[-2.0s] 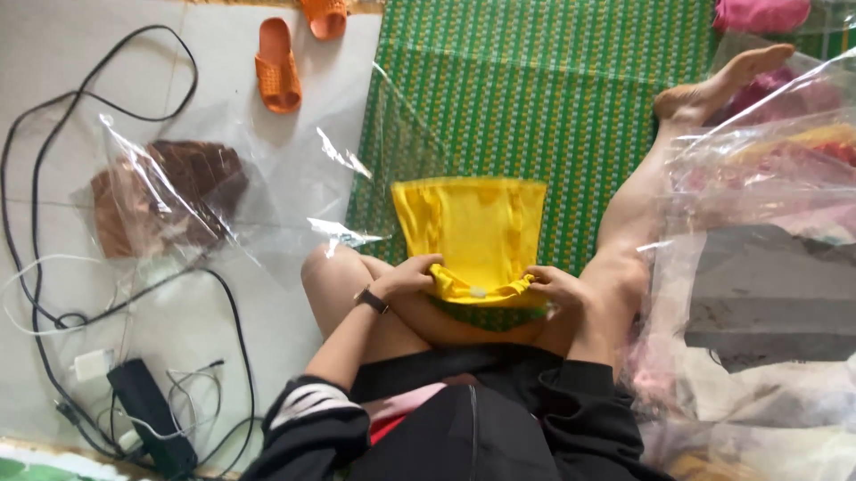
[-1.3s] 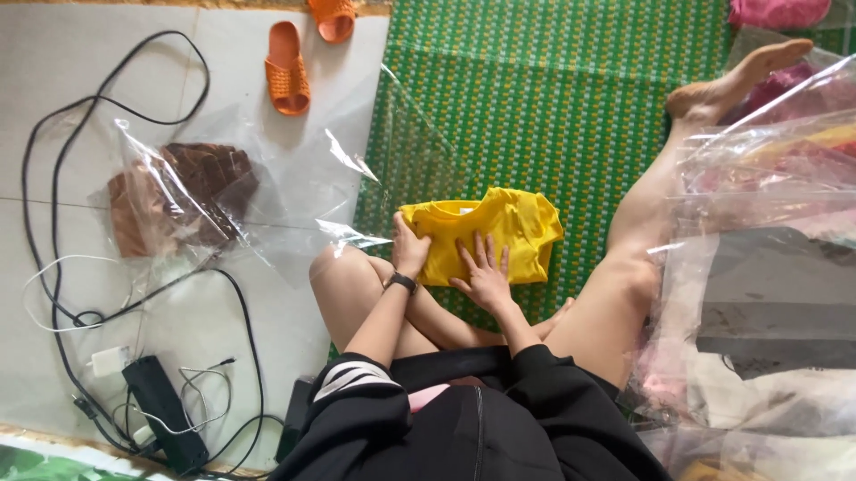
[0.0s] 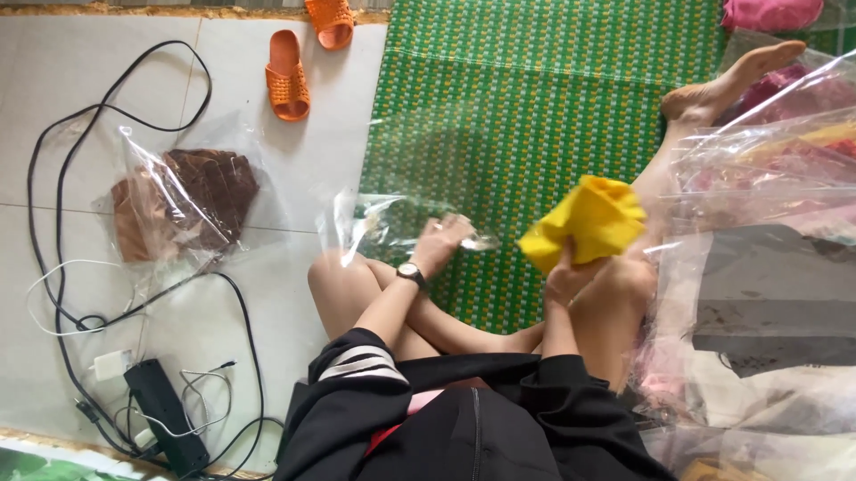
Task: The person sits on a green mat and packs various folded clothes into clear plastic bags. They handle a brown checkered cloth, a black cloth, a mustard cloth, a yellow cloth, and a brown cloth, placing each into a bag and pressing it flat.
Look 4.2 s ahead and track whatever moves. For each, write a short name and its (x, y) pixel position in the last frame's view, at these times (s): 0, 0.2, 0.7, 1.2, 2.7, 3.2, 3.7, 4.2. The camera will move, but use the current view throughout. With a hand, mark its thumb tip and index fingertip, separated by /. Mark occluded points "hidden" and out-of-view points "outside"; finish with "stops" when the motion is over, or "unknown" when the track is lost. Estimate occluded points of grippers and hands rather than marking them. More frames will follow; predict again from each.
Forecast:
yellow shirt: (584, 224) (611, 230) (607, 224) (544, 241) (484, 132) (484, 132) (488, 152) (481, 177)
clear plastic bag: (408, 194) (467, 181) (465, 170) (458, 165) (477, 196) (485, 206) (472, 177) (465, 197)
left hand: (452, 238)/(468, 226) (450, 256)/(475, 255) (487, 278)/(501, 242) (481, 228)/(479, 224) (408, 256)/(421, 224) (441, 251)/(443, 249) (403, 220)/(402, 223) (404, 243)/(401, 250)
right hand: (564, 234)/(613, 239) (594, 238)/(636, 250) (582, 237)/(627, 244) (542, 251)/(551, 243) (547, 202)/(549, 195) (565, 218)/(561, 210) (542, 221)/(544, 221) (537, 202)/(552, 188)

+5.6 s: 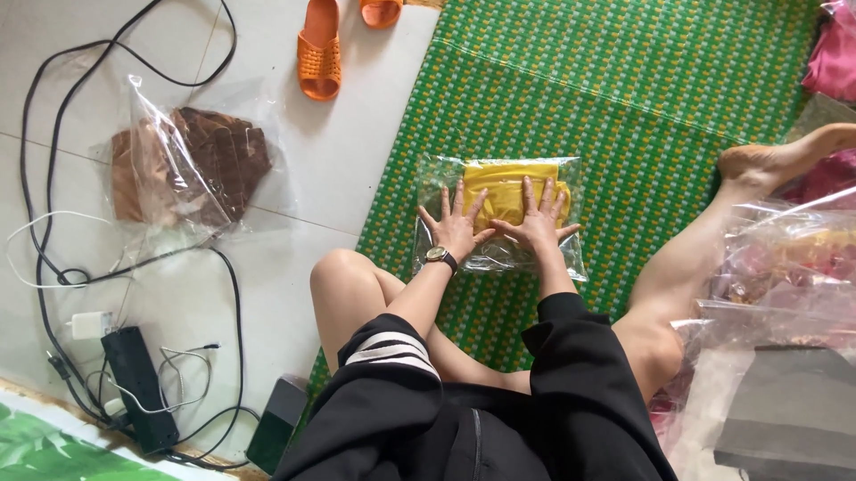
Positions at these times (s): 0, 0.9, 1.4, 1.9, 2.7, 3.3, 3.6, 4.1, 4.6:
yellow shirt: (515, 194) (515, 222) (774, 274) (801, 310) (833, 352) stops
clear plastic bag: (499, 214) (511, 235) (773, 253) (813, 332) stops
tan tank top: (150, 171) (150, 171) (150, 171) (143, 167) (378, 140) (366, 203) (469, 256) (485, 225) (482, 219)
clear plastic bag: (177, 163) (177, 163) (177, 163) (163, 161) (401, 169) (409, 199) (496, 259) (504, 232) (506, 224)
dark brown cloth in clear bag: (217, 167) (217, 167) (217, 167) (211, 131) (429, 169) (389, 171) (407, 187) stops
left hand: (493, 230)/(487, 194) (472, 214)/(460, 189) (240, 195)/(270, 208) (199, 191)/(222, 199) (374, 182)/(326, 200) (466, 250)/(467, 254) (517, 367)/(524, 339) (464, 254)/(441, 253) (462, 247)/(453, 252)
right hand: (494, 222)/(526, 179) (544, 234)/(552, 249) (771, 288)/(722, 171) unknown

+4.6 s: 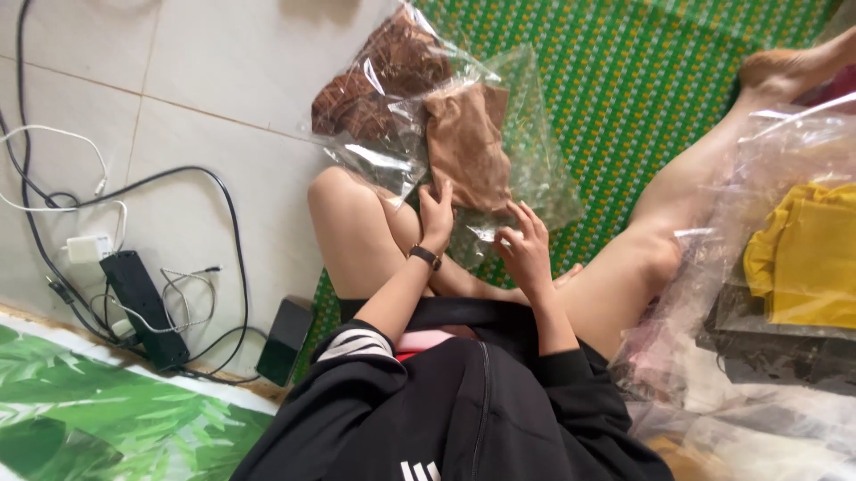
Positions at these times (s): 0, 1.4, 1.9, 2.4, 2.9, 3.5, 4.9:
tan tank top: (469, 147) (508, 185) (493, 168) (514, 237) (570, 263) (564, 222) (513, 200)
clear plastic bag: (495, 154) (412, 147) (358, 74) (363, 101) stops
left hand: (449, 185)/(440, 192) (378, 170)/(421, 165) (245, 189)/(252, 179) (508, 233)/(525, 202) (537, 172)/(534, 185) (519, 151)/(520, 154) (458, 191)/(450, 180)
right hand: (492, 241)/(498, 240) (541, 218)/(542, 209) (504, 229)/(505, 217) (548, 224)/(546, 213) (621, 258)/(620, 251) (626, 234)/(634, 228) (550, 229)/(565, 227)

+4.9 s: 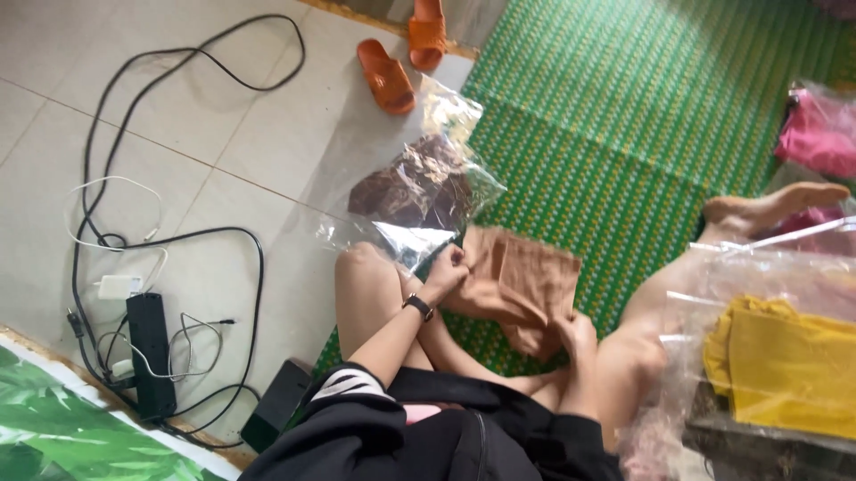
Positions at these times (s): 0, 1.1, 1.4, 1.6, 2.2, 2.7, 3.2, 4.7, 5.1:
tan tank top: (518, 283) (576, 271) (527, 305) (534, 312) (537, 263) (523, 275) (526, 280) (624, 328) (612, 321)
clear plastic bag: (395, 180) (395, 180) (395, 180) (395, 180) (395, 180) (395, 180) (450, 191) (510, 240) (510, 244)
left hand: (470, 269)/(464, 258) (494, 275)/(499, 263) (460, 325)/(462, 320) (479, 291)/(481, 289) (538, 320)/(546, 294) (483, 280)/(474, 275) (472, 257)/(470, 220) (489, 320)/(497, 317) (518, 324)/(535, 296)
right hand: (547, 316)/(560, 317) (632, 337)/(634, 328) (558, 374)/(562, 371) (599, 348)/(594, 338) (561, 322)/(577, 322) (499, 291)/(523, 280) (496, 294)/(521, 273) (626, 339)/(625, 334) (620, 340)/(619, 338)

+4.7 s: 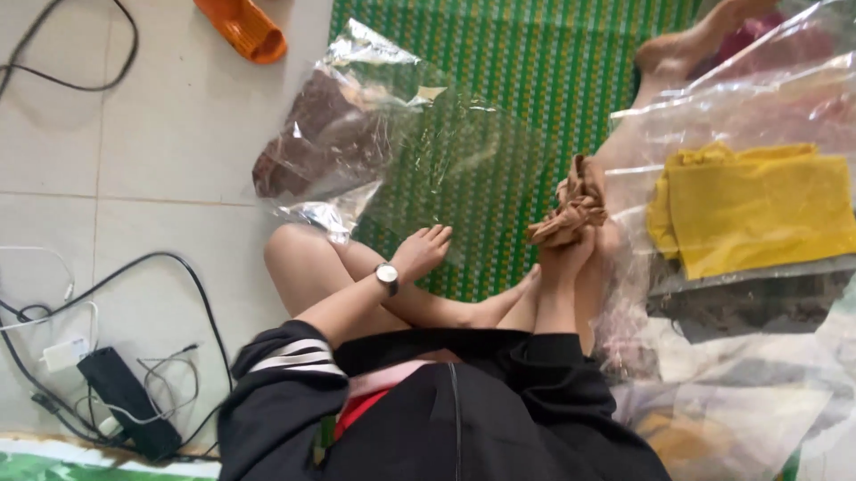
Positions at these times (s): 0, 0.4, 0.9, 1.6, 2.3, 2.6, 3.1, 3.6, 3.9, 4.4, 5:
tan tank top: (571, 210) (555, 209) (501, 231) (479, 117) (479, 117) (479, 117) (473, 135) (490, 161) (488, 156) (466, 166) (474, 172)
clear plastic bag: (435, 154) (437, 157) (440, 138) (475, 143) (473, 158) (477, 174) (453, 147) (467, 169) (470, 168) (455, 174) (461, 171)
left hand: (441, 245)/(449, 239) (474, 238)/(482, 203) (491, 202)/(498, 178) (526, 243)/(537, 224) (414, 222)/(421, 214) (417, 216)/(416, 218) (383, 185)/(391, 198) (399, 191)/(401, 205) (398, 194)/(391, 181) (463, 176)/(455, 147) (462, 173)/(450, 144)
right hand: (576, 221)/(575, 215) (568, 224)/(567, 223) (498, 228)/(500, 210) (466, 205)/(482, 178) (551, 179)/(557, 165) (558, 183)/(559, 174) (544, 192)/(545, 177) (547, 197)/(569, 177) (455, 183)/(471, 146) (462, 163)/(479, 134) (499, 152)/(527, 127)

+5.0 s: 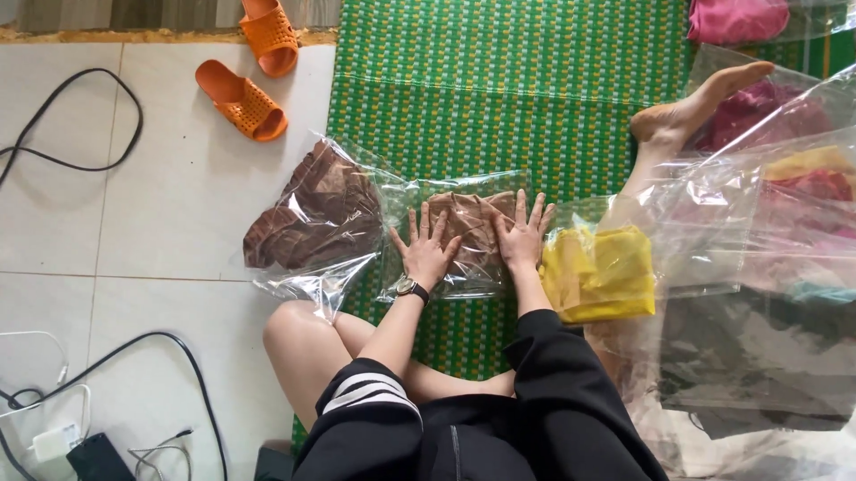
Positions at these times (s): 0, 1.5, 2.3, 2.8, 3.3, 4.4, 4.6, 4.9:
yellow shirt: (597, 274) (597, 274) (636, 259) (637, 332) (639, 406) stops
clear plastic bag: (599, 261) (599, 261) (618, 227) (626, 315) (634, 398) stops
tan tank top: (471, 238) (516, 253) (715, 205) (718, 297) (723, 400) stops
clear plastic bag: (457, 238) (487, 256) (714, 205) (718, 290) (722, 383) stops
dark brown cloth in clear bag: (317, 214) (317, 214) (317, 214) (317, 214) (307, 216) (402, 207) (399, 204) (395, 229)
left hand: (459, 240)/(446, 212) (450, 271)/(432, 243) (454, 282)/(444, 253) (443, 275)/(430, 246) (352, 262)/(341, 253) (412, 220)/(402, 229) (414, 211)/(400, 221) (416, 246)/(416, 248)
right hand: (494, 217)/(519, 193) (542, 246)/(578, 244) (742, 260)/(777, 246) unknown

